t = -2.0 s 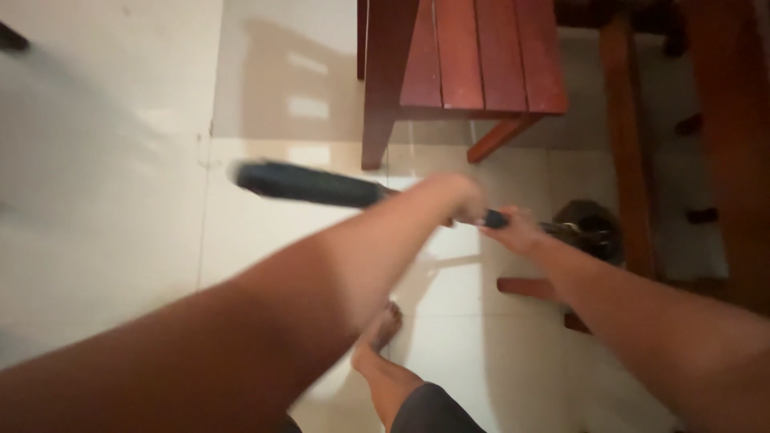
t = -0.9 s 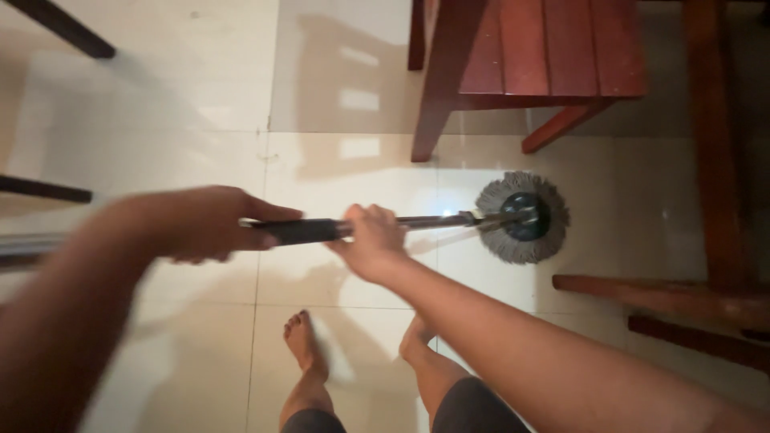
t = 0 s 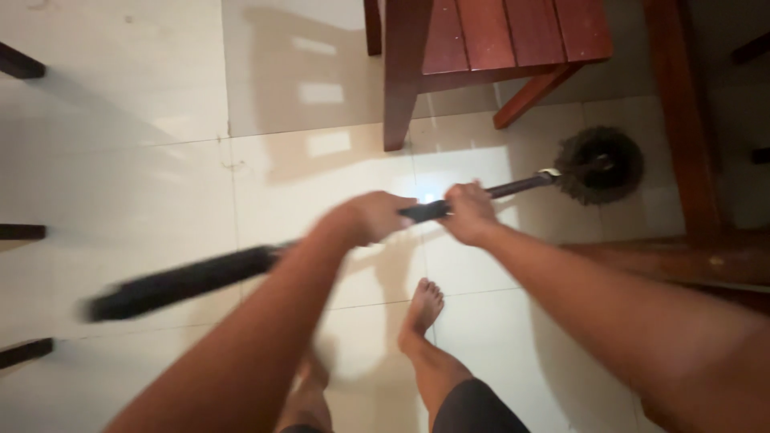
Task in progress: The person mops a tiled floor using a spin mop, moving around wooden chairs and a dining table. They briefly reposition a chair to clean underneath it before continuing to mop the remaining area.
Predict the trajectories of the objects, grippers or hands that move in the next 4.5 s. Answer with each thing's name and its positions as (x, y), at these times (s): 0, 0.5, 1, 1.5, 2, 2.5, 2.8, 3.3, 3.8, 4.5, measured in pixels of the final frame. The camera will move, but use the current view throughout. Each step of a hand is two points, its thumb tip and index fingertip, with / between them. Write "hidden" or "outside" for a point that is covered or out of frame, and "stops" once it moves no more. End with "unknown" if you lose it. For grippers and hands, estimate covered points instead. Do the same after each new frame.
spin mop with black and steel handle: (431, 210) (315, 215) (520, 171) (451, 236) (518, 201) (556, 156) (527, 224) (620, 110) (543, 166) (276, 298)
left hand: (412, 224)/(424, 207) (271, 232)/(296, 208) (518, 177)/(516, 176) (438, 254)/(435, 231) (521, 216)/(514, 195) (558, 156)/(566, 149) (518, 260)/(509, 241) (633, 112)/(640, 112) (541, 173)/(544, 153) (239, 306)/(268, 282)
right hand: (438, 221)/(449, 204) (322, 224)/(344, 207) (512, 185)/(532, 148) (449, 249)/(458, 215) (524, 194)/(536, 166) (559, 131)/(557, 136) (512, 221)/(542, 207) (618, 89)/(611, 83) (538, 152)/(557, 132) (309, 266)/(350, 251)

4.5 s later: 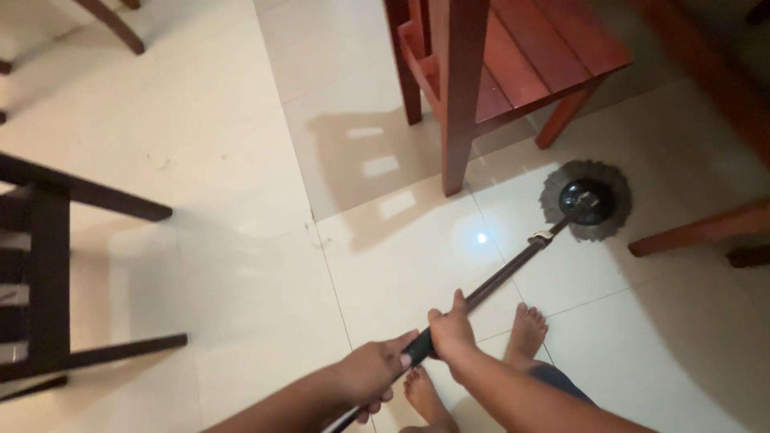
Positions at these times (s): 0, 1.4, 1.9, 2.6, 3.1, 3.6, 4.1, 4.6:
spin mop with black and steel handle: (422, 345) (475, 247) (223, 227) (510, 287) (403, 274) (269, 211) (467, 344) (361, 279)
left hand: (408, 351)/(418, 329) (458, 243)/(470, 232) (154, 219)/(195, 212) (483, 284)/(470, 283) (366, 264)/(386, 266) (200, 182)/(232, 180) (441, 339)/(427, 329) (319, 255)/(315, 254)
right hand: (436, 311)/(464, 290) (488, 230)/(525, 226) (253, 246)/(266, 220) (511, 302)/(534, 294) (408, 285)/(429, 287) (268, 222)/(299, 217) (471, 357)/(488, 357) (375, 296)/(392, 299)

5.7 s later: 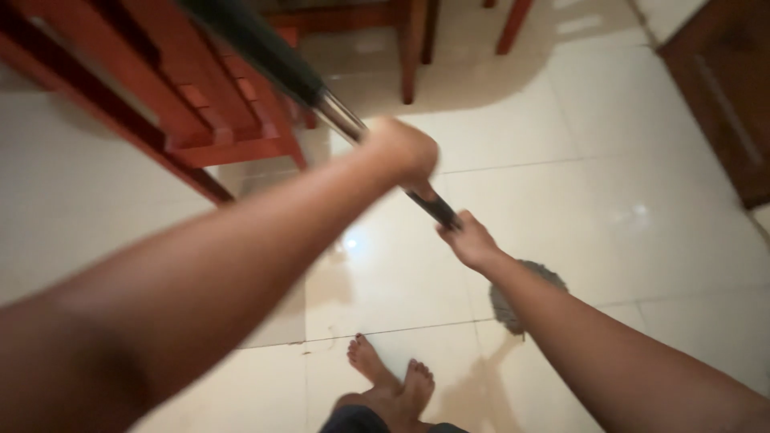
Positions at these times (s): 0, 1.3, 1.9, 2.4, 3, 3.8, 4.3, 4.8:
spin mop with black and steel handle: (438, 209) (179, 268) (386, 288) (181, 380) (338, 305) (310, 289) (559, 286) (474, 349)
left hand: (428, 207)/(405, 180) (94, 268)/(107, 272) (345, 297)/(326, 306) (88, 404)/(120, 380) (295, 323)/(304, 315) (266, 304)/(282, 293) (541, 283)/(531, 293) (455, 355)/(447, 357)
right hand: (438, 227)/(455, 229) (210, 279)/(237, 267) (397, 292)/(413, 284) (218, 379)/(227, 366) (369, 299)/(371, 293) (342, 285)/(347, 280) (544, 294)/(555, 282) (475, 356)/(492, 345)

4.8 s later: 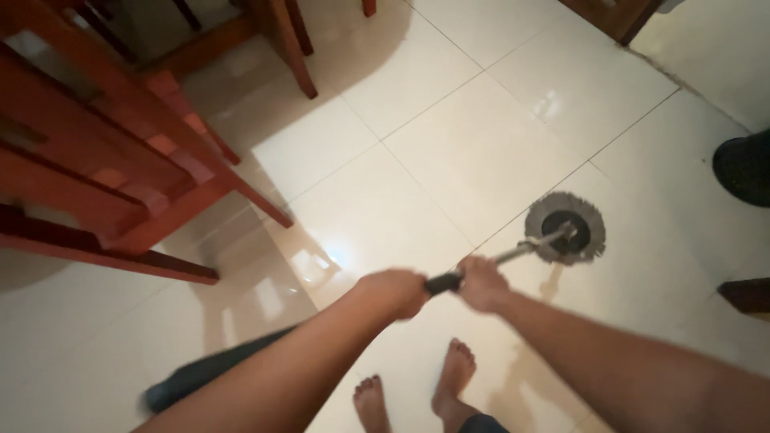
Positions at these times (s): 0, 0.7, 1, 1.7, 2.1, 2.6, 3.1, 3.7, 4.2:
spin mop with black and steel handle: (443, 283) (365, 305) (515, 256) (450, 297) (251, 300) (424, 278) (588, 330) (283, 266) (193, 226)
left hand: (421, 294)/(417, 300) (328, 309)/(344, 296) (508, 253)/(492, 258) (435, 303)/(434, 298) (190, 312)/(220, 299) (405, 278)/(373, 267) (570, 328)/(552, 329) (223, 267)/(244, 264) (127, 224)/(102, 219)
right hand: (451, 289)/(462, 272) (381, 314)/(400, 305) (518, 269)/(529, 269) (459, 304)/(479, 298) (270, 311)/(304, 303) (430, 289)/(446, 289) (583, 339)/(590, 338) (312, 276)/(333, 263) (222, 243)/(255, 239)

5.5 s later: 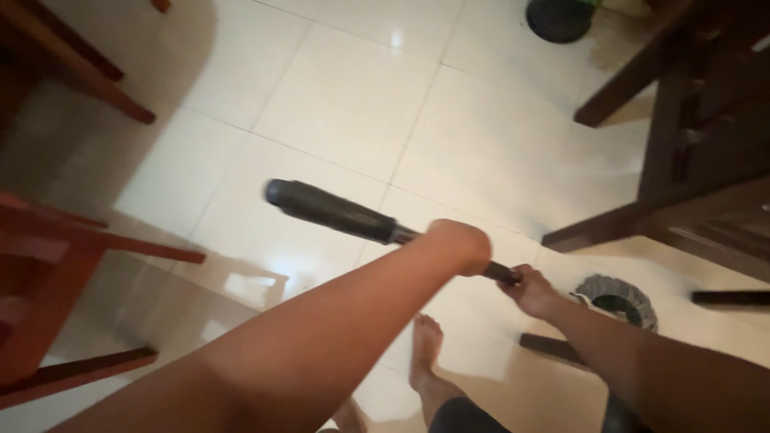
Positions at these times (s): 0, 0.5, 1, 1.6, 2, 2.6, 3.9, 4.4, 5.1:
spin mop with black and steel handle: (499, 273) (306, 250) (148, 270) (243, 344) outside outside (278, 350) outside outside
left hand: (468, 265)/(464, 267) (225, 266)/(271, 259) (14, 336)/(84, 317) (134, 405)/(192, 364) outside outside outside/(197, 426) outside outside
right hand: (500, 282)/(512, 275) (334, 256)/(346, 238) (194, 261)/(218, 243) (274, 339)/(307, 327) (417, 428)/(441, 421) outside (306, 331)/(328, 292) outside/(129, 410) outside

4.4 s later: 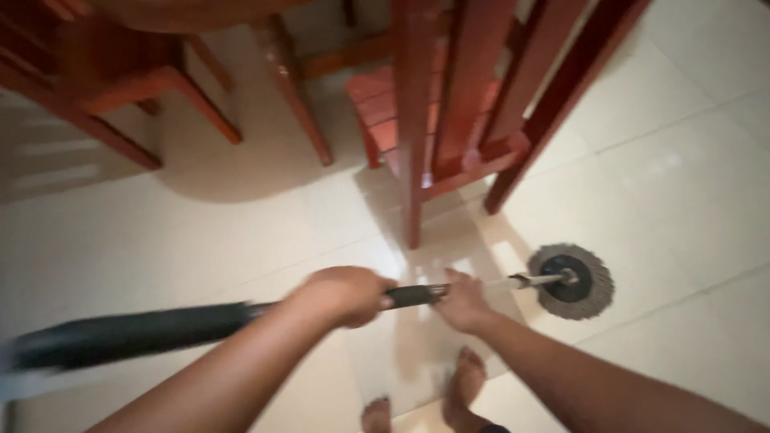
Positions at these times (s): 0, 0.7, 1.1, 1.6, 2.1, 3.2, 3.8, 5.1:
spin mop with black and steel handle: (413, 295) (412, 234) (588, 235) (489, 279) outside (454, 310) outside (267, 265)
left hand: (391, 305)/(397, 294) (390, 227)/(404, 220) (573, 234)/(565, 241) (475, 290)/(466, 287) outside (455, 337)/(443, 314) outside (234, 286)/(252, 278)
right hand: (431, 302)/(449, 272) (426, 250)/(445, 242) (581, 252)/(600, 228) (489, 285)/(506, 268) outside/(364, 406) (459, 312)/(443, 281) outside (280, 272)/(288, 257)

